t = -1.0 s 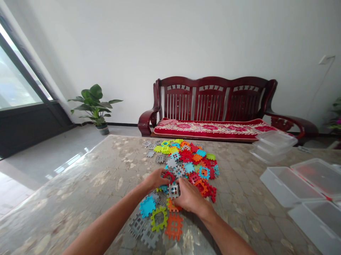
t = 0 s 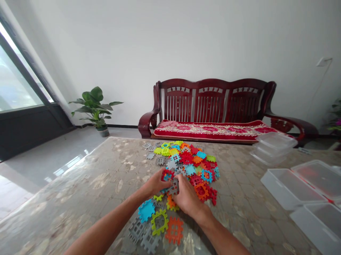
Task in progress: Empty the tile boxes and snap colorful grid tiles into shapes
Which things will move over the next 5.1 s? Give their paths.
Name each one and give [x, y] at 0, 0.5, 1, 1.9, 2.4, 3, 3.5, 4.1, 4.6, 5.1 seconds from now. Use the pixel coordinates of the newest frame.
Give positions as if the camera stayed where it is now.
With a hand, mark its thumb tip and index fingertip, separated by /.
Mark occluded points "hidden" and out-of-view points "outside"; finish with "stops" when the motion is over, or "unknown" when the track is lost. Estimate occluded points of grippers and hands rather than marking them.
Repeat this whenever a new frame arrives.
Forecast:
large solid blue tile: [147, 210] [147, 210] [147, 210] [147, 210] [147, 210] [142, 223] [147, 204] [169, 174] stops
lime green frame tile: [159, 222] [159, 222] [159, 222] [159, 222] [159, 222] [160, 227] [163, 195] [178, 174] [181, 173] [181, 173]
orange window tile: [174, 230] [174, 230] [174, 230] [174, 230] [174, 230] [173, 223] [171, 217] [176, 189] stops
gray window tile: [150, 241] [150, 241] [150, 241] [150, 241] [150, 241] [150, 241] [150, 241] [150, 241] [152, 231] [162, 229]
small gray window tile: [174, 186] [186, 163] [186, 175] stops
small lime green frame tile: [158, 197] [158, 197] [157, 195] [157, 198] [165, 182] [157, 178] stops
left hand: [172, 183]/[170, 175] [172, 167]/[169, 156] [155, 202]/[159, 191] [164, 194]/[161, 189] [174, 170]/[170, 172] [139, 239]/[154, 201] [143, 212]/[151, 197] [158, 194]/[162, 182] [152, 210]/[165, 189] [156, 205]/[158, 188]
right hand: [176, 194]/[173, 179] [184, 174]/[179, 163] [176, 208]/[174, 196] [177, 206]/[171, 195] [181, 186]/[172, 178] [161, 249]/[156, 207] [166, 201]/[160, 187] [173, 181]/[172, 172] [154, 251]/[152, 220] [163, 244]/[163, 220]

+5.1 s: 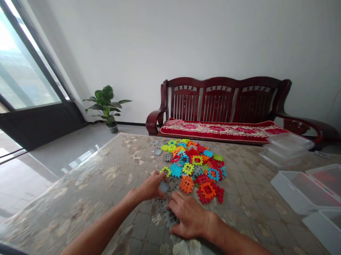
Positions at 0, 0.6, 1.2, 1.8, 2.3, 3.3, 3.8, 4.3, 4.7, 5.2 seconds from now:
pile of colorful grid tiles: [193, 166] [193, 166] [193, 166] [193, 166] [190, 160] [194, 159] [197, 162] [199, 168] [195, 171] [195, 175]
small solid blue tile: [208, 153] [208, 153] [208, 153] [208, 153] [208, 153] [208, 153] [218, 158] [221, 164] [220, 163] [218, 163]
gray window tile: [172, 218] [179, 215] [192, 192] [209, 188] stops
left hand: [164, 198]/[166, 183] [165, 183]/[165, 181] [176, 171]/[180, 167] [163, 148]/[163, 144] unknown
right hand: [171, 234]/[170, 213] [180, 239]/[178, 209] [193, 199]/[190, 193] [223, 158]/[223, 156] [217, 163]/[214, 156] [218, 160]/[215, 157] [225, 158]/[219, 156] [228, 157]/[221, 156] [224, 158]/[220, 156] [222, 159]/[218, 158]

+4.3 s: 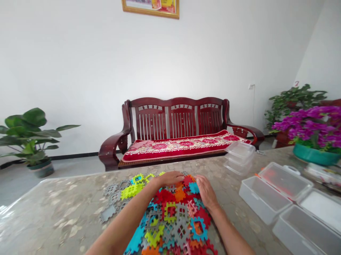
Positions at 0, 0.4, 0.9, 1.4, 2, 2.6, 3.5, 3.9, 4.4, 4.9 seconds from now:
pile of colorful grid tiles: [165, 212] [161, 219] [161, 224] [163, 233] [162, 227] [156, 229] [165, 221] stops
open clear box with orange latch: [272, 192] [272, 192] [272, 192] [272, 192] [272, 192] [272, 192] [272, 192] [281, 189] [291, 185] [295, 187]
small lime green frame tile: [108, 251] [108, 251] [108, 251] [108, 251] [116, 237] [125, 225] stops
right hand: [198, 179]/[193, 177] [195, 181]/[191, 178] [194, 182]/[191, 181] [194, 181]/[187, 179] [189, 186]/[184, 180] [189, 175]/[188, 172] [215, 179]/[212, 177] [226, 177]/[220, 175] [239, 176]/[232, 178] [225, 173]/[219, 173]

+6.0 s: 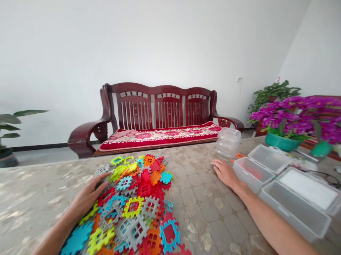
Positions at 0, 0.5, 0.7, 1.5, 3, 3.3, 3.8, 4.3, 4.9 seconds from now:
small solid blue tile: [166, 177] [166, 177] [166, 177] [173, 171] [181, 159] [180, 162] [178, 163] stops
small solid green tile: hidden hidden hidden hidden [179, 177] [179, 177] [179, 177] [177, 176] [190, 164]
right hand: [216, 166]/[209, 164] [212, 167]/[207, 165] [192, 171]/[188, 165] [169, 176]/[168, 175] [185, 166]/[178, 160] [183, 165]/[179, 162] [181, 165]/[179, 163] [175, 180]/[173, 171] [194, 167]/[188, 164]

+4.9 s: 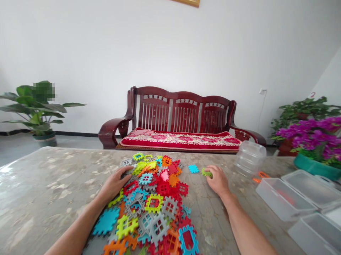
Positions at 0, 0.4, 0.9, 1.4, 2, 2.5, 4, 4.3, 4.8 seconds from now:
small red frame tile: [183, 188] [183, 188] [183, 188] [183, 188] [185, 183] [197, 178] [178, 183] [183, 179] hidden
small solid orange tile: [173, 180] [173, 180] [173, 180] [173, 180] [173, 180] [173, 180] [177, 176] [181, 171] [182, 179]
right hand: [210, 176]/[204, 172] [208, 174]/[206, 171] [210, 173]/[205, 170] [190, 180]/[188, 178] [186, 190]/[183, 179] [202, 178]/[196, 176] [183, 177]/[182, 176] [191, 173]/[189, 173] [191, 178]/[187, 176]

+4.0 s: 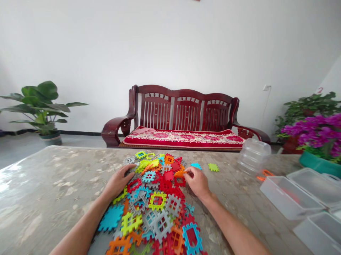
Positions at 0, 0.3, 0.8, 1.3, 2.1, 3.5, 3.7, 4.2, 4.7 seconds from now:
small red frame tile: [181, 181] [186, 177] hidden hidden [199, 180] [200, 179] [200, 179] [198, 180] [198, 180]
small solid orange tile: [180, 174] [184, 169] [185, 177] [182, 183] [182, 183] [182, 183] [182, 183] [182, 183] [190, 171]
right hand: [186, 175]/[184, 174] [194, 171]/[191, 171] [194, 176]/[190, 174] [189, 178]/[185, 177] [200, 169]/[196, 169] [197, 186]/[193, 174] [197, 186]/[193, 175] [187, 186]/[184, 174] [196, 169]/[192, 167]

